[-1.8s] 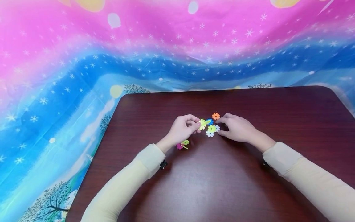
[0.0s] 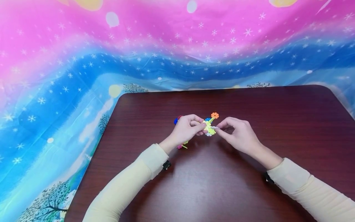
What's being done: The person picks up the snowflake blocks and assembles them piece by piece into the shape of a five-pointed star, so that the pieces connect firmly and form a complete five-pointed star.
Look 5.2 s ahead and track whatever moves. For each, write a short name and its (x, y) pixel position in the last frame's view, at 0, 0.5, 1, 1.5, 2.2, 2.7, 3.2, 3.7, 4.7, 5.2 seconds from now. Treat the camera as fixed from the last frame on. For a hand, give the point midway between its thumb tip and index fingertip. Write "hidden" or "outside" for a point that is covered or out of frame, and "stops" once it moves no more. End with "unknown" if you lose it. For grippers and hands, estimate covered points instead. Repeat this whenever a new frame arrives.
yellow-green snowflake disc: (207, 126) (206, 126) (207, 128) (199, 126) (200, 129) (202, 130) (202, 132) (193, 140) (160, 140) (172, 135)
yellow-green snowflake disc: (211, 121) (211, 122) (212, 124) (204, 123) (206, 128) (208, 128) (207, 130) (199, 137) (166, 136) (177, 132)
white snowflake disc: (215, 128) (215, 127) (214, 129) (206, 128) (207, 131) (209, 133) (208, 135) (200, 143) (168, 141) (179, 136)
yellow-green snowflake disc: (212, 131) (212, 131) (212, 131) (212, 131) (214, 127) (215, 125) (212, 128) (204, 135) (169, 132) (180, 127)
blue, white and red snowflake cluster: (177, 120) (177, 120) (177, 120) (177, 120) (177, 120) (177, 120) (177, 120) (177, 120) (175, 121) (187, 114)
left hand: (208, 125) (207, 125) (209, 127) (200, 126) (202, 129) (203, 131) (203, 133) (195, 141) (162, 140) (173, 135)
right hand: (219, 130) (219, 130) (217, 131) (217, 130) (217, 127) (218, 125) (216, 128) (205, 129) (180, 122) (189, 112)

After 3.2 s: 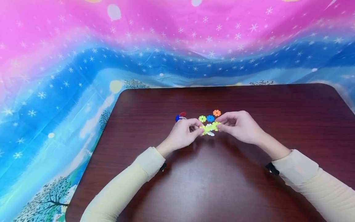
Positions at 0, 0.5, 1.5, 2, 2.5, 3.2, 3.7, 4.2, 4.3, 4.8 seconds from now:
yellow-green snowflake disc: (204, 130) (195, 138) (162, 138) (173, 133) (199, 130) (204, 132) (200, 134) (199, 134) hidden hidden
yellow-green snowflake disc: (210, 128) (201, 135) (167, 134) (179, 129) (205, 127) (211, 128) (206, 130) hidden hidden hidden
white snowflake disc: (210, 133) (202, 141) (169, 138) (181, 134) (207, 132) (212, 134) (208, 136) (204, 136) stops
yellow-green snowflake disc: (216, 126) (207, 133) (172, 129) (183, 125) (210, 123) (218, 125) (213, 127) (209, 128) stops
blue, white and red snowflake cluster: (179, 117) (179, 117) (177, 118) (189, 111) (217, 106) (221, 110) (216, 112) (213, 113) stops
left hand: (206, 131) (197, 139) (164, 138) (175, 133) (200, 131) (207, 131) (210, 126) stops
right hand: (218, 126) (207, 127) (181, 120) (191, 109) (221, 103) (225, 107) (220, 109) (217, 110) stops

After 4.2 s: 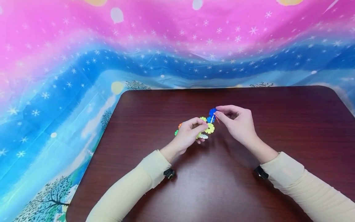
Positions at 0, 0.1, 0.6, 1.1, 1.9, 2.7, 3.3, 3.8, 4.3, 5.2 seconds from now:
yellow-green snowflake disc: (200, 134) hidden hidden hidden hidden hidden hidden hidden hidden (189, 131)
white snowflake disc: (204, 136) (204, 137) (203, 135) (201, 129) (199, 136) (202, 140) (202, 137) (201, 138) (198, 135) (194, 131)
yellow-green snowflake disc: (210, 128) (210, 130) (208, 127) (204, 120) (206, 128) (209, 133) (208, 130) (207, 132) (203, 128) (196, 123)
blue, white and red snowflake cluster: (214, 113) (213, 114) (213, 113) (215, 113) (216, 117) (218, 121) (218, 117) (216, 119) (208, 115) (200, 110)
left hand: (210, 127) (210, 127) (209, 125) (206, 120) (207, 126) (211, 131) (211, 128) (211, 129) (205, 125) (198, 120)
right hand: (217, 111) (217, 111) (217, 110) (217, 110) (217, 113) (216, 118) (216, 114) (214, 117) (220, 109) (220, 114)

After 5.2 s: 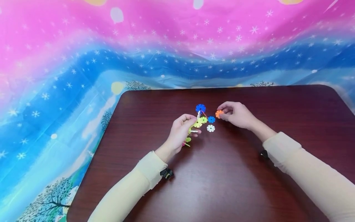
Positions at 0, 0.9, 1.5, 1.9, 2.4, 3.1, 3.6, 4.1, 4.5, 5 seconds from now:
yellow-green snowflake disc: (190, 131) (191, 134) (193, 137) (193, 143) (170, 139) (152, 137) (157, 137) (165, 140) (170, 141) (177, 141)
yellow-green snowflake disc: hidden hidden hidden (197, 138) (174, 133) (154, 131) (160, 131) (169, 134) (174, 135) (181, 135)
white snowflake disc: (195, 131) (197, 133) (198, 137) (198, 142) (177, 137) (158, 134) (163, 135) (172, 138) (177, 139) (184, 139)
yellow-green snowflake disc: (197, 123) (202, 123) (200, 127) (202, 132) (178, 127) (158, 124) (163, 125) (173, 128) (178, 129) (186, 129)
blue, white and red snowflake cluster: (201, 110) (204, 110) (202, 113) (202, 117) (177, 114) (155, 114) (162, 114) (172, 116) (178, 117) (187, 118)
orange snowflake disc: (219, 114) (214, 124) (213, 124) (213, 126) (188, 120) (165, 116) (172, 117) (182, 121) (188, 123) (196, 123)
orange and blue snowflake cluster: (184, 126) (184, 126) (184, 126) (184, 126) (184, 126) (183, 126) (189, 127) (202, 125) (205, 124) (211, 123)
left hand: (199, 120) (203, 120) (202, 116) (204, 120) (177, 116) (156, 117) (164, 117) (172, 119) (178, 120) (188, 119)
right hand: (221, 114) (216, 122) (215, 123) (215, 124) (208, 119) (187, 127) (189, 121) (201, 127) (204, 128) (207, 123)

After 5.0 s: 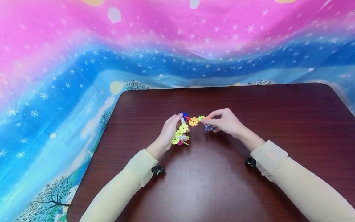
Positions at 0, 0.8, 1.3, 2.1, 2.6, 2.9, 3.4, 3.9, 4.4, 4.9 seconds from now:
yellow-green snowflake disc: (175, 140) (182, 141) (182, 143) (180, 142) (180, 141) (182, 141) (193, 141) (199, 144) (209, 151) (211, 157)
yellow-green snowflake disc: (179, 133) (185, 135) (186, 137) (183, 135) (182, 134) (183, 134) (193, 134) (198, 138) (205, 146) (207, 150)
white snowflake disc: (183, 138) (189, 138) (189, 142) (187, 138) (187, 137) (189, 137) (198, 135) (204, 139) (210, 144) (213, 148)
yellow-green snowflake disc: (184, 128) (189, 130) (190, 132) (187, 130) (184, 127) (185, 127) (193, 127) (198, 131) (202, 141) (202, 144)
blue, white and red snowflake cluster: (185, 117) (186, 116) (186, 118) (182, 116) (178, 115) (178, 115) (182, 117) (187, 121) (188, 139) (189, 142)
orange snowflake disc: (194, 121) (198, 121) (198, 124) (195, 120) (191, 118) (191, 118) (196, 116) (201, 120) (199, 128) (198, 132)
orange and blue snowflake cluster: (207, 121) (211, 116) (210, 118) (206, 114) (202, 112) (202, 110) (204, 107) (208, 109) (199, 115) (199, 118)
light blue snowflake disc: (209, 117) (209, 117) (209, 117) (209, 117) (209, 118) (211, 117) (212, 124) (211, 122) (208, 126) (208, 129)
left hand: (185, 118) (196, 121) (198, 125) (195, 120) (188, 115) (189, 115) (193, 116) (197, 120) (197, 119) (200, 121)
right hand: (205, 122) (214, 115) (211, 118) (212, 110) (211, 119) (213, 116) (215, 122) (215, 121) (212, 123) (212, 126)

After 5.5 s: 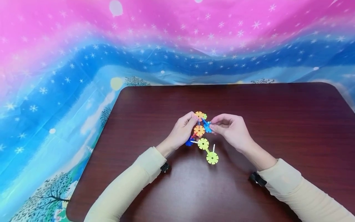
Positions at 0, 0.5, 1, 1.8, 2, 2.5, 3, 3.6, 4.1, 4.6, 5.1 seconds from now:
yellow-green snowflake disc: (212, 158) (189, 154) (166, 143) (170, 145) (174, 147) (190, 148) (202, 150) (206, 149) (207, 151) (203, 146) (205, 144)
yellow-green snowflake disc: (208, 151) (185, 148) (162, 138) (165, 140) (170, 142) (185, 142) (197, 144) (200, 144) (201, 147) (197, 142) (199, 141)
white snowflake disc: (214, 149) (191, 146) (166, 135) (170, 137) (175, 139) (190, 139) (202, 141) (205, 140) (205, 143) (201, 138) (202, 137)
yellow-green snowflake disc: (203, 144) (181, 141) (157, 133) (161, 135) (165, 136) (180, 137) (191, 138) (194, 139) (195, 142) (191, 138) (193, 138)
blue, white and red snowflake cluster: (190, 142) (168, 138) (144, 133) (148, 135) (152, 136) (166, 138) (177, 140) (180, 141) stops
orange snowflake disc: (199, 131) (178, 128) (152, 124) (156, 125) (161, 126) (176, 127) (186, 130) (187, 131) (189, 133) (183, 130) (184, 129)
orange and blue snowflake cluster: (199, 117) (179, 115) (152, 112) (157, 113) (161, 114) (175, 115) (185, 115) (185, 116) (184, 119) (178, 117) (178, 116)
light blue snowflake disc: (207, 127) (188, 125) (161, 119) (166, 120) (170, 121) (185, 122) (195, 122) (196, 122) (197, 126) (191, 121) (190, 122)
pink and yellow snowflake cluster: (186, 138) (186, 138) (183, 139) (187, 134) (188, 133) (204, 124) (211, 118) (213, 118) (209, 122) (202, 117) (202, 116)
left hand: (200, 120) (179, 118) (151, 115) (155, 117) (160, 118) (179, 121) (193, 120) (196, 120) (197, 124) (191, 120) (188, 118)
right hand: (211, 125) (204, 122) (187, 139) (187, 135) (192, 133) (206, 119) (213, 115) (215, 115) (211, 119) (213, 118) (212, 126)

